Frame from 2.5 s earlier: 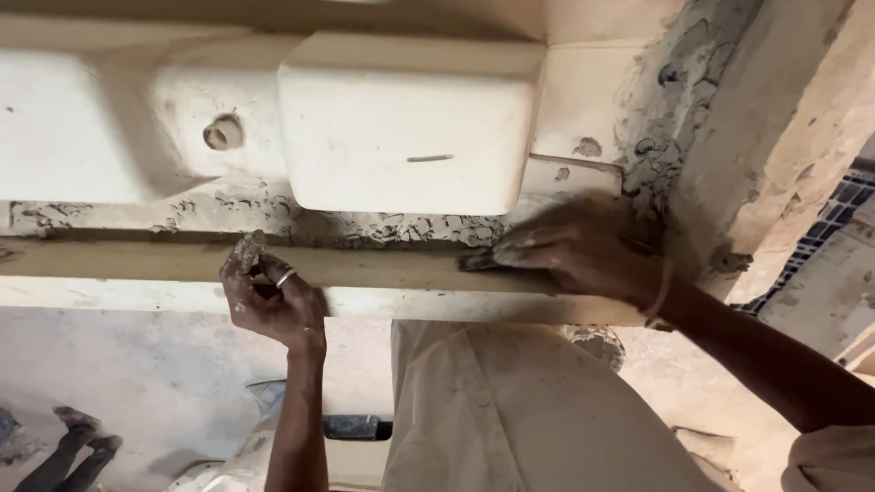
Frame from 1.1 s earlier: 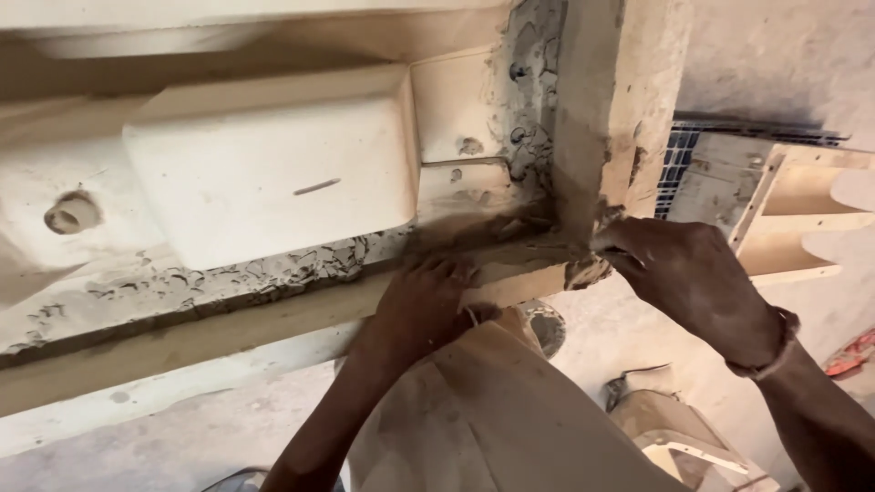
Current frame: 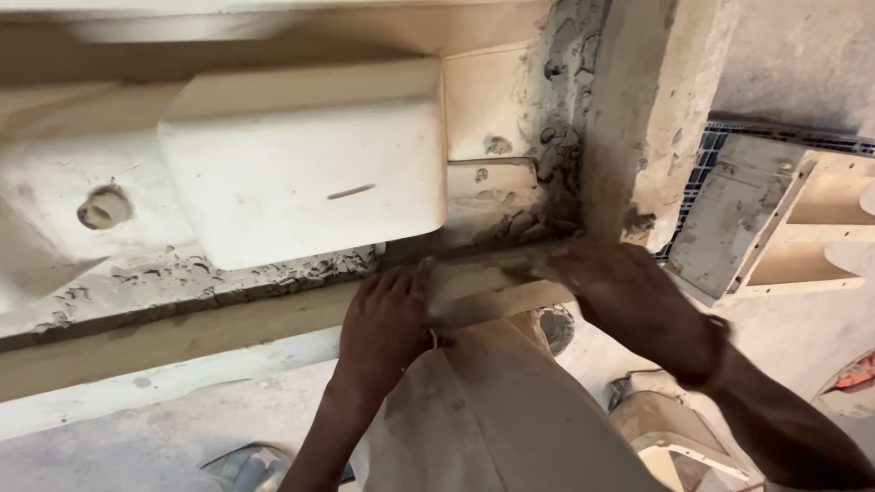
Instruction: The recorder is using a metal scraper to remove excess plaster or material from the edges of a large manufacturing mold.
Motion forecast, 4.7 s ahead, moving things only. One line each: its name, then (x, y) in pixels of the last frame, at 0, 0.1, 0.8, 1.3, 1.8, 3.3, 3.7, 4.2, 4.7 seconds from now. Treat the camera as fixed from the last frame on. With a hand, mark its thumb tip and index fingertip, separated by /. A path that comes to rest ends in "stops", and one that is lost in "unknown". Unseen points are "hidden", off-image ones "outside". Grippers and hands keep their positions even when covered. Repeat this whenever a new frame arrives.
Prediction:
flat metal scraper: (530, 268) (509, 271) (463, 261) (457, 269) (465, 324) (568, 235) hidden hidden hidden
lump of grey clay: hidden hidden (424, 283) (434, 305) (425, 335) (652, 227) (644, 221) stops
left hand: (438, 338)/(425, 256) (428, 348)/(422, 264) (441, 349)/(425, 261) (434, 316)/(426, 295) (415, 332)/(431, 305) (545, 244)/(563, 219) (522, 194)/(536, 176) (527, 182)/(539, 175) (513, 201)/(528, 183)
right hand: (587, 281)/(529, 262) (561, 289)/(513, 264) (499, 273)/(495, 273) (500, 268)/(472, 257) (494, 345)/(485, 330) (657, 242)/(664, 212) (655, 233)/(657, 211) stops

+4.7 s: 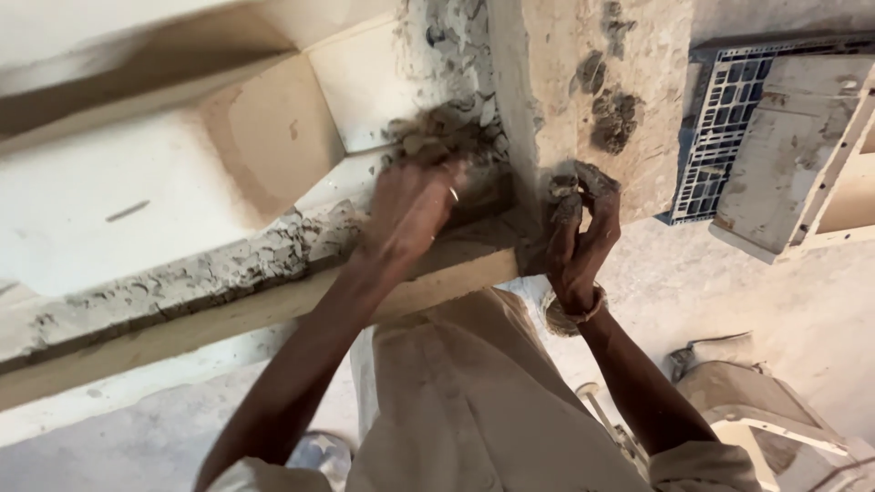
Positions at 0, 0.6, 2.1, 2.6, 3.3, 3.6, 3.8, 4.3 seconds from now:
flat metal scraper: hidden (427, 233) (441, 224) (442, 222) (466, 240) (464, 226) (463, 217) (448, 308)
lump of grey clay: (565, 186) (563, 185) (564, 185) (564, 180) (562, 198) (558, 206) (565, 218) (489, 215)
left hand: (442, 187)/(457, 165) (448, 235)/(464, 203) (463, 225)/(473, 208) (459, 220)/(462, 214) (486, 242)/(508, 209) (507, 240)/(522, 219) (482, 223)/(503, 194) (433, 300)/(390, 224)
right hand: (575, 199)/(578, 172) (576, 200)/(578, 169) (572, 192)/(570, 169) (572, 200)/(571, 172) (571, 213)/(573, 184) (567, 211)/(566, 191) (565, 214)/(573, 201) (513, 246)/(510, 215)

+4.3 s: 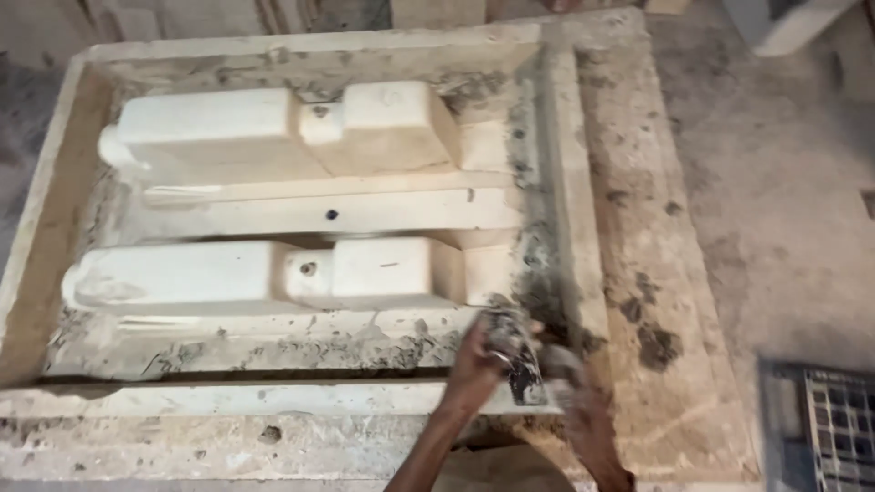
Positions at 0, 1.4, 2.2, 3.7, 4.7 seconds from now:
flat metal scraper: (521, 366) (564, 373) (595, 364) (586, 411) (574, 393)
lump of grey clay: (561, 366) hidden (634, 390) hidden hidden
left hand: (513, 351)/(497, 300) (519, 394)/(532, 345) (557, 349)/(582, 342) (588, 365)/(602, 367) (563, 355)/(586, 353)
right hand: (579, 397)/(578, 372) (612, 403)/(588, 376) (642, 392)/(637, 379) (585, 436)/(586, 433) (582, 432)/(581, 427)

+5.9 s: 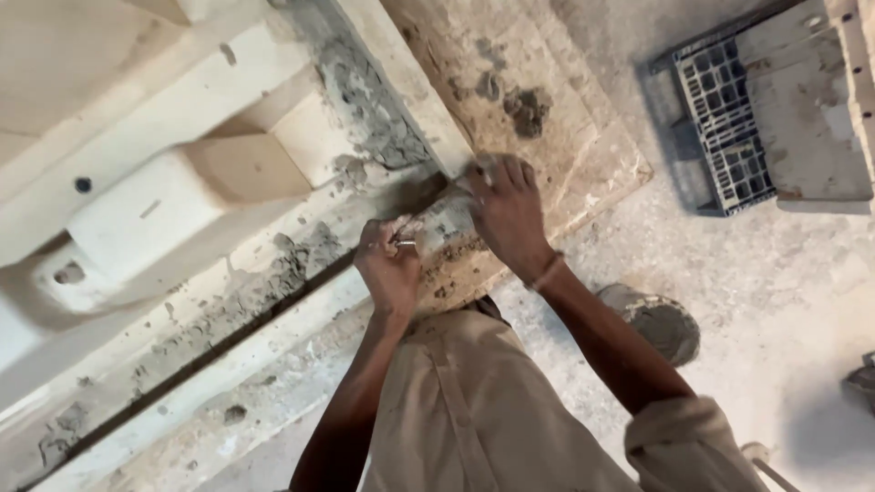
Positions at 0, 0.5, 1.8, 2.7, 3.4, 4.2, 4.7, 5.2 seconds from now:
flat metal scraper: (435, 208) (435, 220) (482, 211) (482, 203) (455, 227) (457, 200) (476, 208) (451, 288)
left hand: (405, 236)/(401, 230) (418, 256)/(415, 242) (471, 253)/(458, 233) (433, 220)/(439, 199) (467, 266)/(455, 257) (445, 245)/(434, 226) (456, 245)/(450, 233) (516, 286)/(495, 269)
right hand: (475, 199)/(469, 169) (471, 195)/(451, 193) (524, 183)/(508, 185) (495, 209)/(507, 197) (486, 188)/(468, 187) (504, 187)/(490, 182) (515, 193)/(498, 181) (523, 266)/(493, 259)

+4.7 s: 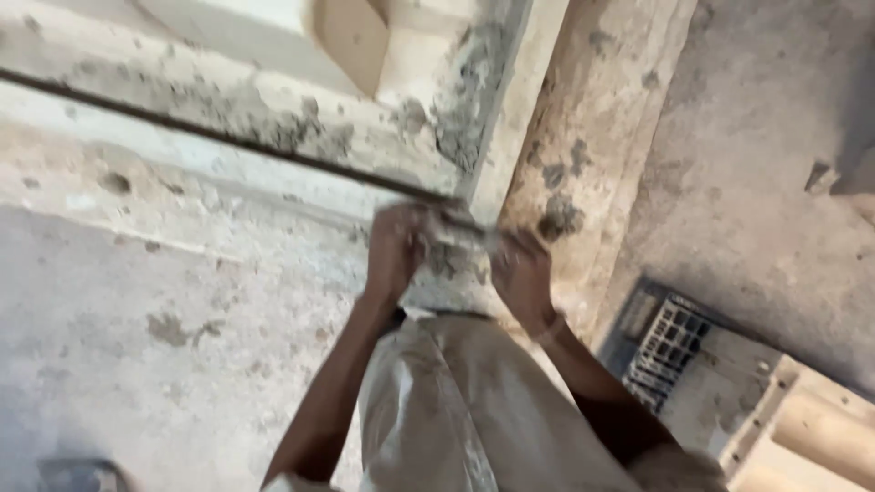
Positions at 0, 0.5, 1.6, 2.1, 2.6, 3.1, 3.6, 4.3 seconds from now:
flat metal scraper: (462, 227) (385, 260) (252, 339) (445, 324) (458, 276) (312, 246) (293, 279) (315, 292)
lump of grey clay: hidden (425, 300) hidden (280, 243) (253, 214) (226, 184) (289, 249) (299, 258)
left hand: (422, 236)/(427, 223) (428, 309)/(427, 282) (228, 321)/(226, 296) (268, 246)/(275, 229) (241, 194)/(237, 190) (224, 189)/(229, 175) (277, 287)/(295, 227) (308, 265)/(318, 257)
right hand: (496, 246)/(495, 225) (449, 298)/(434, 272) (267, 391)/(284, 330) (448, 309)/(468, 305) (454, 268)/(466, 260) (304, 244)/(318, 236) (303, 280)/(327, 256) (306, 309)/(318, 278)

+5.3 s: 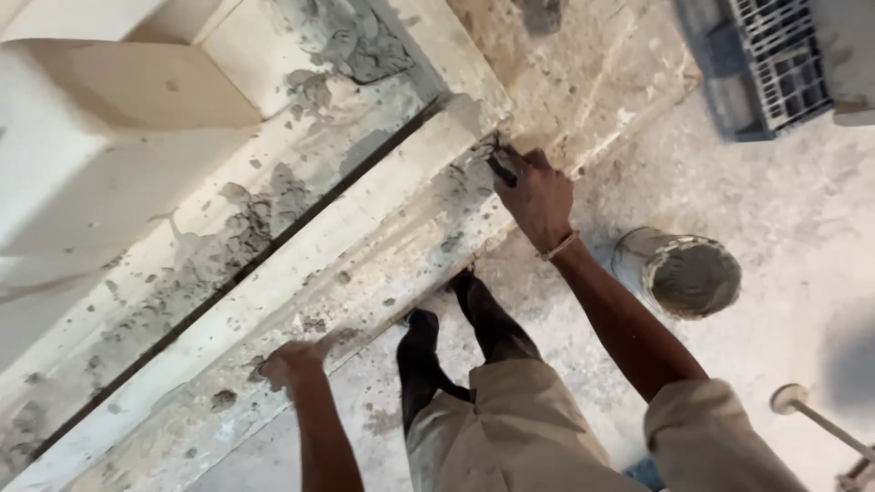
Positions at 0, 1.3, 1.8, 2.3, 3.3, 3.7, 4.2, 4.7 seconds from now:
flat metal scraper: (503, 167) (463, 237) (450, 214) (414, 245) (332, 304) (269, 360) (212, 405) (172, 443)
left hand: (316, 323)/(288, 348) (296, 333)/(269, 376) (285, 351)/(281, 381) (284, 350)/(294, 377) (283, 373)/(284, 390) (284, 389)/(281, 397) (315, 472)/(309, 470) outside/(385, 490)
right hand: (500, 180)/(508, 160) (468, 245)/(471, 232) (464, 228)/(450, 208) (438, 251)/(406, 245) (353, 309)/(330, 302) (289, 364)/(260, 368) (233, 407)/(218, 395) (192, 452)/(175, 437)

